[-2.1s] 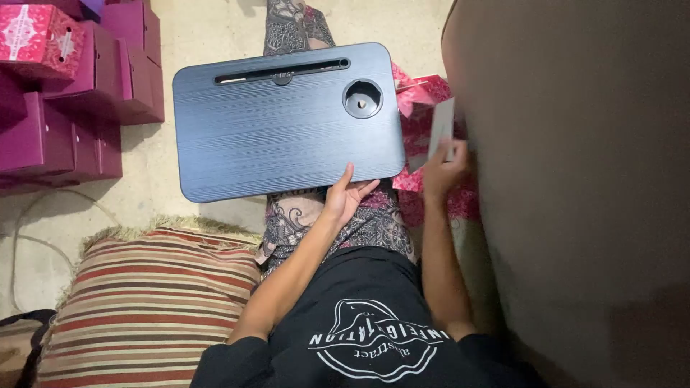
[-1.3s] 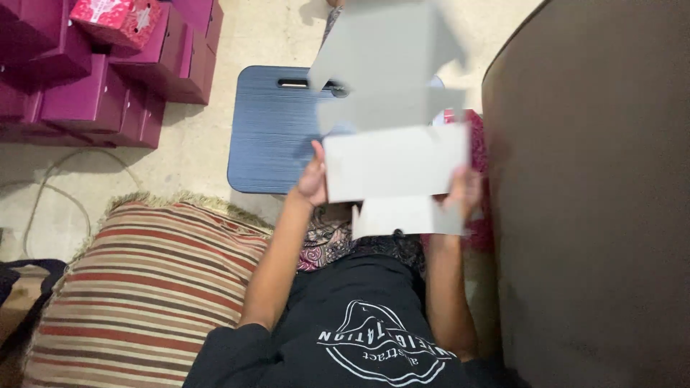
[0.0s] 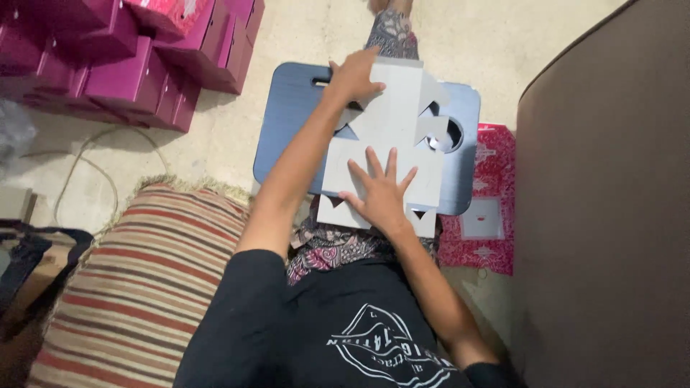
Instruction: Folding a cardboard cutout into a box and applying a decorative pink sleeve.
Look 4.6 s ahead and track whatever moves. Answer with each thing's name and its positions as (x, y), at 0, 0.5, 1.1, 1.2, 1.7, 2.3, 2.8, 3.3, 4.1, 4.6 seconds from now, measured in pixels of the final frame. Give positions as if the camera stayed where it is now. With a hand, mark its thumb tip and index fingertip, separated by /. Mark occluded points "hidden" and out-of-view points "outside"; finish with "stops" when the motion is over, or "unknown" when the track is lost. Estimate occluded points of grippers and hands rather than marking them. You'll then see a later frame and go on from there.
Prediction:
pink and white cardboard box cutout: (386, 145) (387, 168) (370, 179) (372, 177) (376, 180) (379, 177) (383, 192) (389, 192) (384, 191) (386, 160)
left hand: (386, 85)/(378, 45) (392, 120)/(392, 119) (365, 162)/(366, 144) (366, 162)/(367, 142) (386, 192)/(379, 139) (354, 164)/(379, 135) (368, 148)/(379, 149) (350, 212)/(382, 178) (354, 209)/(378, 183) (341, 122)/(311, 80)
right hand: (341, 194)/(349, 162) (339, 197)/(350, 165) (360, 150)/(363, 131) (358, 151)/(359, 130) (385, 166)/(401, 142) (388, 196)/(386, 191) (363, 209)/(364, 187) (364, 238)/(379, 233) (394, 177)/(396, 153) (470, 211)/(459, 202)

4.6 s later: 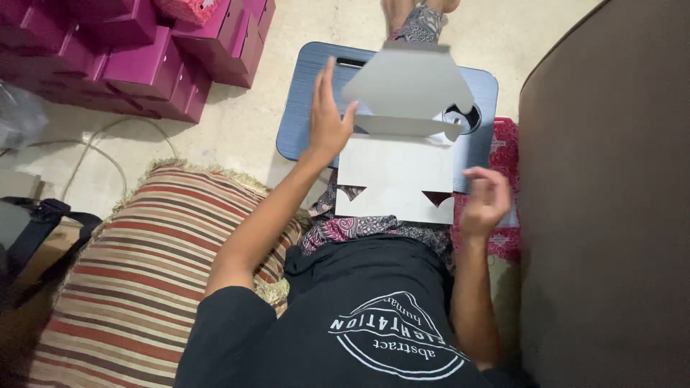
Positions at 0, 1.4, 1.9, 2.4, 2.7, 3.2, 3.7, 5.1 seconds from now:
pink and white cardboard box cutout: (399, 138) (394, 107) (385, 114) (374, 127) (366, 136) (353, 158) (347, 158) (363, 202)
left hand: (356, 102)/(329, 59) (384, 156)/(388, 133) (389, 165)/(380, 142) (391, 187)/(387, 167) (403, 203)/(412, 186) (408, 200)/(418, 177) (398, 184)/(399, 177) (296, 184)/(273, 171)
right hand: (483, 178)/(471, 173) (390, 160)/(388, 145) (424, 161)/(431, 146) (399, 166)/(412, 183) (413, 157)/(427, 171) (430, 146)/(420, 141) (397, 162)/(419, 140) (438, 213)/(501, 176)

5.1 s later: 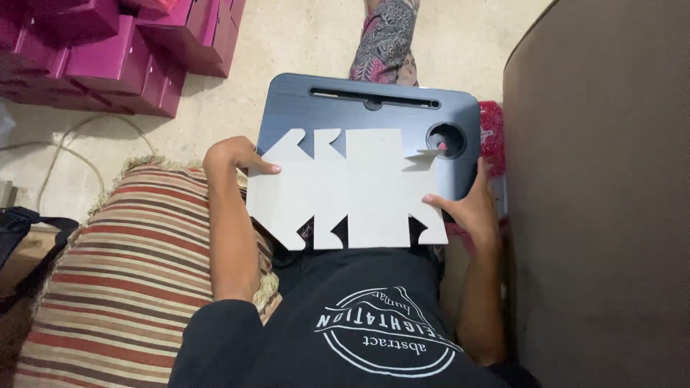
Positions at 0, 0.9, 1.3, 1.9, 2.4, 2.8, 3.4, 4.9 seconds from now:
pink and white cardboard box cutout: (347, 189) (342, 196) (340, 192) (343, 190) (342, 189) (345, 191) (338, 192) (363, 179)
left hand: (278, 174)/(254, 162) (368, 177)/(368, 126) (370, 157)/(371, 142) (367, 184)/(371, 180) (331, 169)/(333, 122) (334, 161)/(334, 125) (321, 185)/(321, 183) (294, 171)/(307, 159)
right hand: (422, 196)/(485, 155) (390, 192)/(403, 173) (381, 188)/(411, 146) (371, 199)/(381, 167) (387, 178)/(393, 159) (379, 195)/(371, 150) (321, 171)/(334, 139) (338, 176)/(310, 145)

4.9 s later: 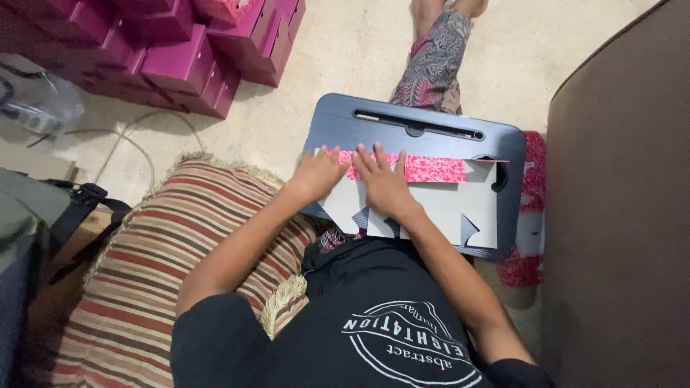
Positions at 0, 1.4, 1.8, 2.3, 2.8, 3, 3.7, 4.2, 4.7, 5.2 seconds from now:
pink and white cardboard box cutout: (401, 194) (411, 192) (400, 187) (398, 184) (401, 182) (400, 183) (383, 179) (378, 171) (380, 171) (375, 175)
left hand: (335, 179)/(348, 168) (349, 199)/(354, 194) (363, 225)/(364, 190) (380, 224)/(374, 198) (375, 183)/(382, 184) (375, 200)/(392, 195) (383, 241)/(387, 199) (387, 204)/(375, 190) (386, 203)/(391, 188) (387, 203)/(382, 187)
right hand: (378, 188)/(354, 155) (372, 193)/(366, 163) (382, 241)/(387, 199) (380, 223)/(384, 196) (392, 192)/(403, 157) (398, 193)/(404, 163) (413, 245)/(408, 196) (418, 200)/(422, 189) (405, 197)/(439, 159) (428, 251)/(439, 197)

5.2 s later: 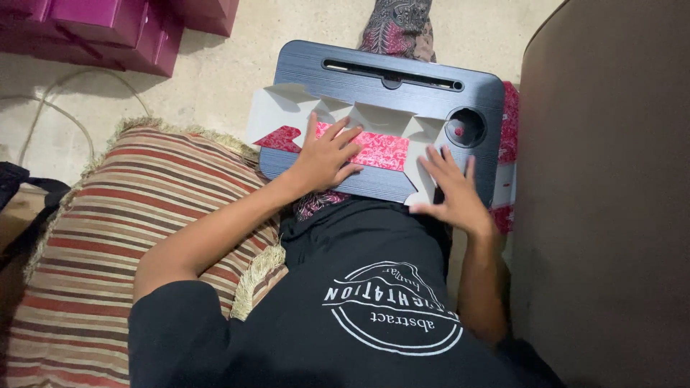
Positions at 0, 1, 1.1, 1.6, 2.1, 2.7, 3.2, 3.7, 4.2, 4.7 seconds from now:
pink and white cardboard box cutout: (350, 138) (350, 134) (353, 137) (355, 153) (343, 147) (370, 125) (366, 121) (366, 117) (379, 116) (369, 102)
left hand: (365, 167)/(358, 150) (374, 156)/(374, 122) (372, 161)/(370, 149) (380, 167)/(389, 151) (388, 178)/(393, 157) (376, 150)/(348, 84) (376, 135)/(377, 110) (391, 158)/(393, 126) (394, 178)/(409, 147) (369, 156)/(389, 116)
right hand: (409, 214)/(418, 159) (422, 169)/(445, 169) (425, 172)/(443, 176) (416, 159)/(427, 165) (413, 171)/(407, 167) (427, 160)/(422, 170) (433, 153)/(428, 169) (419, 155)/(420, 171) (403, 168)/(408, 172) (399, 175)/(415, 140)

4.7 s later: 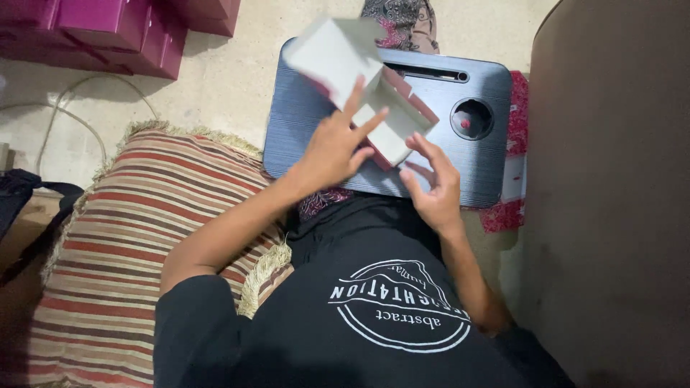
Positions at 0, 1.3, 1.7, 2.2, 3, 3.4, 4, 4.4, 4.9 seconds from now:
pink and white cardboard box cutout: (369, 97) (418, 127) (438, 169) (431, 169) (423, 177) (431, 174) (422, 181) (419, 156) (409, 146)
left hand: (371, 152)/(389, 110) (368, 181)/(400, 165) (368, 187)/(400, 170) (384, 174)/(386, 163) (389, 170)/(397, 167) (390, 166)/(396, 162) (399, 181)/(399, 175) (389, 169)/(395, 155) (387, 169)/(390, 157)
right hand: (401, 171)/(415, 135) (393, 208)/(387, 197) (404, 212)/(408, 133) (409, 192)/(405, 129) (396, 198)/(390, 138) (406, 197)/(397, 146) (401, 189)/(406, 143) (405, 160)/(417, 142) (400, 163)/(394, 156)

